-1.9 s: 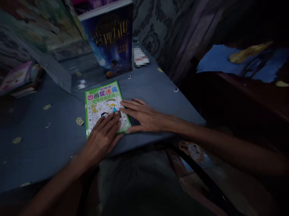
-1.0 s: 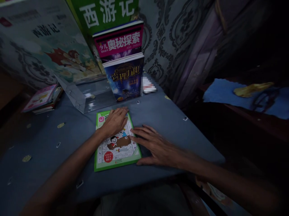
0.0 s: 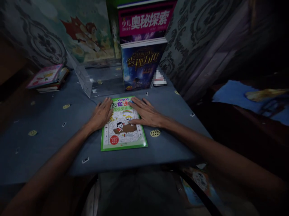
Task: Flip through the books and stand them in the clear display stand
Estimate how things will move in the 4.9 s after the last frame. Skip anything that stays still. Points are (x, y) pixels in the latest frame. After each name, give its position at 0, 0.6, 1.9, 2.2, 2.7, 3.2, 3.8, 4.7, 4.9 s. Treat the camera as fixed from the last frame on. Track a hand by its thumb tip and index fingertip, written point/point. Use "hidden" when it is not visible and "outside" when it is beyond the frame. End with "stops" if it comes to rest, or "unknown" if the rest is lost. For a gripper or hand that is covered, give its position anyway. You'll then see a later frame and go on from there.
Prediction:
green picture puzzle book: (123, 122) (122, 123) (121, 95) (123, 121) (123, 125) stops
left hand: (112, 110)/(114, 102) (109, 110)/(109, 102) (107, 103)/(105, 92) (110, 123)/(116, 113) (106, 123)/(115, 118) (109, 124)/(116, 119) (123, 114)/(127, 110) (108, 107)/(114, 104) (108, 108)/(114, 105)
right hand: (128, 124)/(127, 104) (135, 142)/(130, 117) (141, 99)/(136, 94) (144, 113)/(136, 113) (135, 119)/(126, 118) (112, 113)/(103, 107) (134, 102)/(126, 97) (126, 110)/(120, 110) (111, 133)/(100, 133)

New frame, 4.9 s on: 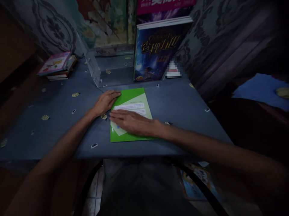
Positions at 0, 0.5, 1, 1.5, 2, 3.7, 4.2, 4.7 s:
green picture puzzle book: (131, 114) (131, 115) (131, 117) (132, 120) (143, 93) hidden hidden outside
left hand: (117, 98)/(123, 95) (117, 98)/(122, 95) (106, 114)/(122, 109) (111, 120)/(128, 117) (112, 88)/(116, 76) unknown
right hand: (120, 122)/(109, 122) (138, 132)/(128, 120) (145, 109)/(138, 103) (154, 119)/(144, 109) (162, 102)/(151, 97) unknown

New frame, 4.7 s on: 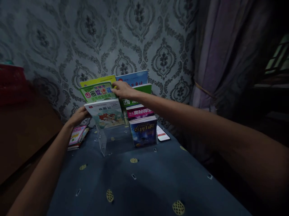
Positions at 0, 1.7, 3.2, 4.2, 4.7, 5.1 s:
green picture puzzle book: (99, 96) (95, 88) (101, 97) (99, 98) (99, 98) (97, 99)
left hand: (96, 110)/(96, 108) (91, 95)/(94, 99) (95, 104)/(93, 105) (95, 107)/(97, 106) (96, 112)/(97, 108) (95, 113)/(96, 109)

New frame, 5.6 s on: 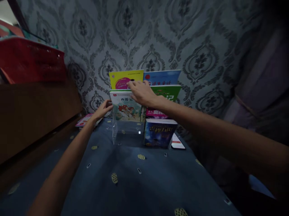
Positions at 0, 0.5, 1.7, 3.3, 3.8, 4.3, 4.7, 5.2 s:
green picture puzzle book: (121, 91) (127, 91) stops
pink picture puzzle book: (86, 121) (89, 120) (88, 125) (88, 145) (102, 168) (116, 188) (146, 195) (151, 193)
left hand: (112, 106)/(112, 102) (91, 129)/(91, 122) (89, 132)/(92, 130) (83, 148)/(79, 143) (94, 171)/(89, 161) (103, 193)/(96, 176) (131, 193)/(128, 172) (129, 167)/(133, 161)
right hand: (131, 94)/(127, 87) (128, 175)/(123, 172) (130, 175)/(124, 176) (130, 176)/(124, 176) (126, 178)/(121, 172) (125, 188)/(120, 183) (134, 184)/(129, 173) (134, 179)/(130, 170)

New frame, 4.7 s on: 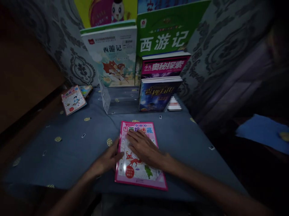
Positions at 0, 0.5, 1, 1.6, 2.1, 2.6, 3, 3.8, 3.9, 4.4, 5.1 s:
pink picture puzzle book: (140, 154) (143, 151) (143, 151) (142, 151) (143, 152) (143, 152) (144, 150) (144, 138) (144, 138) (144, 133) (143, 134)
left hand: (125, 153)/(123, 135) (123, 132)/(128, 126) (124, 131)/(130, 124) (127, 131)/(131, 126) (148, 133)/(155, 129) (156, 154)/(165, 151) (160, 180)/(171, 176) (155, 166)/(169, 164) (156, 166)/(170, 164) (158, 160)/(169, 157) (123, 128)/(129, 125)
right hand: (129, 145)/(124, 137) (129, 141)/(125, 134) (141, 135)/(140, 125) (155, 127)/(149, 120) (159, 123)/(153, 115) (157, 125)/(151, 117) (156, 126)/(150, 118) (153, 131)/(148, 121) (152, 133)/(147, 122) (152, 133)/(147, 125) (151, 134)/(147, 125)

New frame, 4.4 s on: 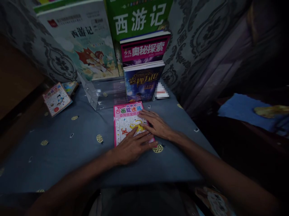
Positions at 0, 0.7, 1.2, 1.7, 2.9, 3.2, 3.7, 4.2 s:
left hand: (147, 149)/(158, 144) (112, 123)/(118, 119) (112, 155)/(126, 150) (120, 157)/(133, 151) (117, 122)/(117, 113) (115, 118)/(111, 111) (121, 119)/(116, 113) (118, 117)/(113, 115)

